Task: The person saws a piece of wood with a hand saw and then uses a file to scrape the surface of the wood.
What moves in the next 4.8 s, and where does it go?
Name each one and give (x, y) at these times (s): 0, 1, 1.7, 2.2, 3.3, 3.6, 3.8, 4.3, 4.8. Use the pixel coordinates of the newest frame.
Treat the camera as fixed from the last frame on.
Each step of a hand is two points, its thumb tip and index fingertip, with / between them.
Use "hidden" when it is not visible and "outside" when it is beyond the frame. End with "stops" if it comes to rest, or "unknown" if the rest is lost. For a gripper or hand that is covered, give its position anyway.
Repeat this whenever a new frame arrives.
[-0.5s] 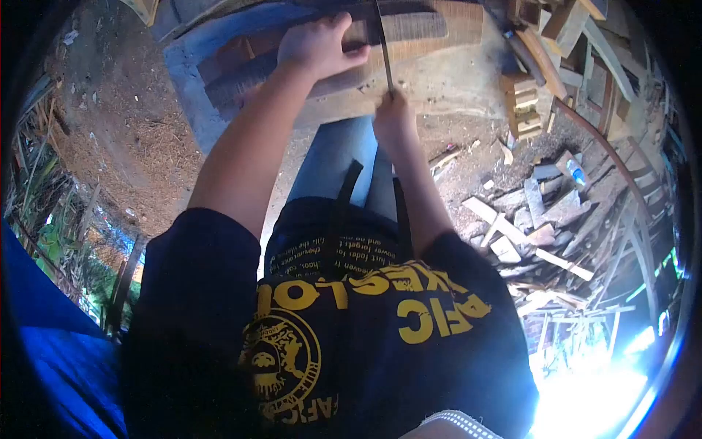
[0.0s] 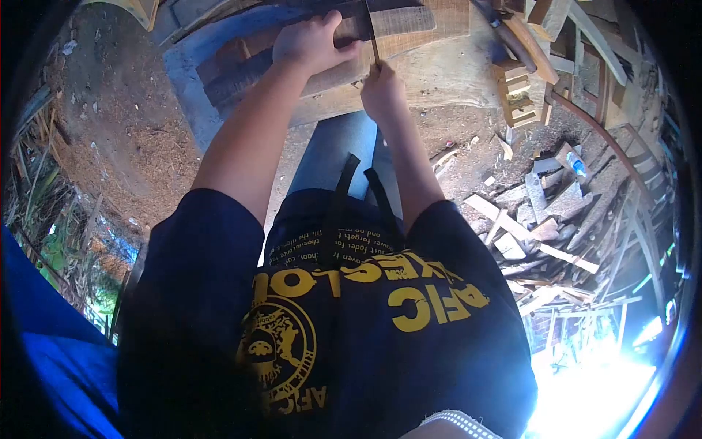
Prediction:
thin-bladed hand saw: (373, 40) (370, 31) (373, 41) (369, 20) (366, 20) (373, 40) (379, 66) (377, 46) (367, 12)
right hand: (371, 78)/(374, 73) (374, 81)/(375, 78) (377, 85)/(377, 85) (371, 64)/(372, 64) (373, 75)/(373, 69) (382, 83)/(380, 83) (385, 108)/(384, 110) (381, 92)/(382, 90) (368, 54)/(369, 56)

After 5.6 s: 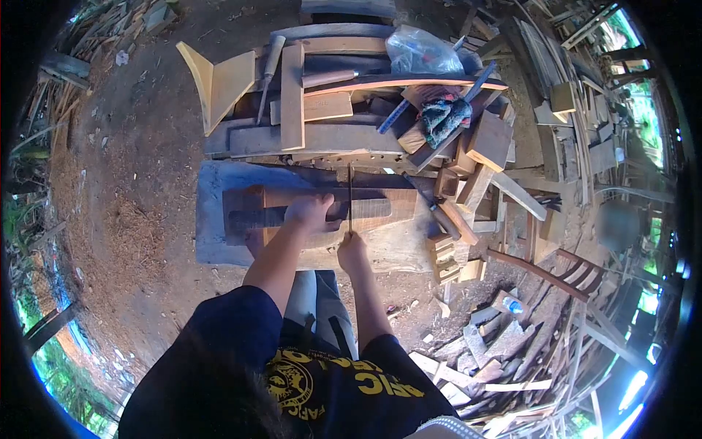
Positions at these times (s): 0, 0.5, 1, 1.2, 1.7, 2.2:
thin-bladed hand saw: (350, 204) (351, 219) (351, 238) (350, 204) (351, 217) (349, 222)
right hand: (346, 233)/(345, 235) (348, 251)/(347, 253) (346, 263)/(346, 264) (345, 233)/(345, 235) (347, 246)/(347, 246) (342, 256)/(341, 255)

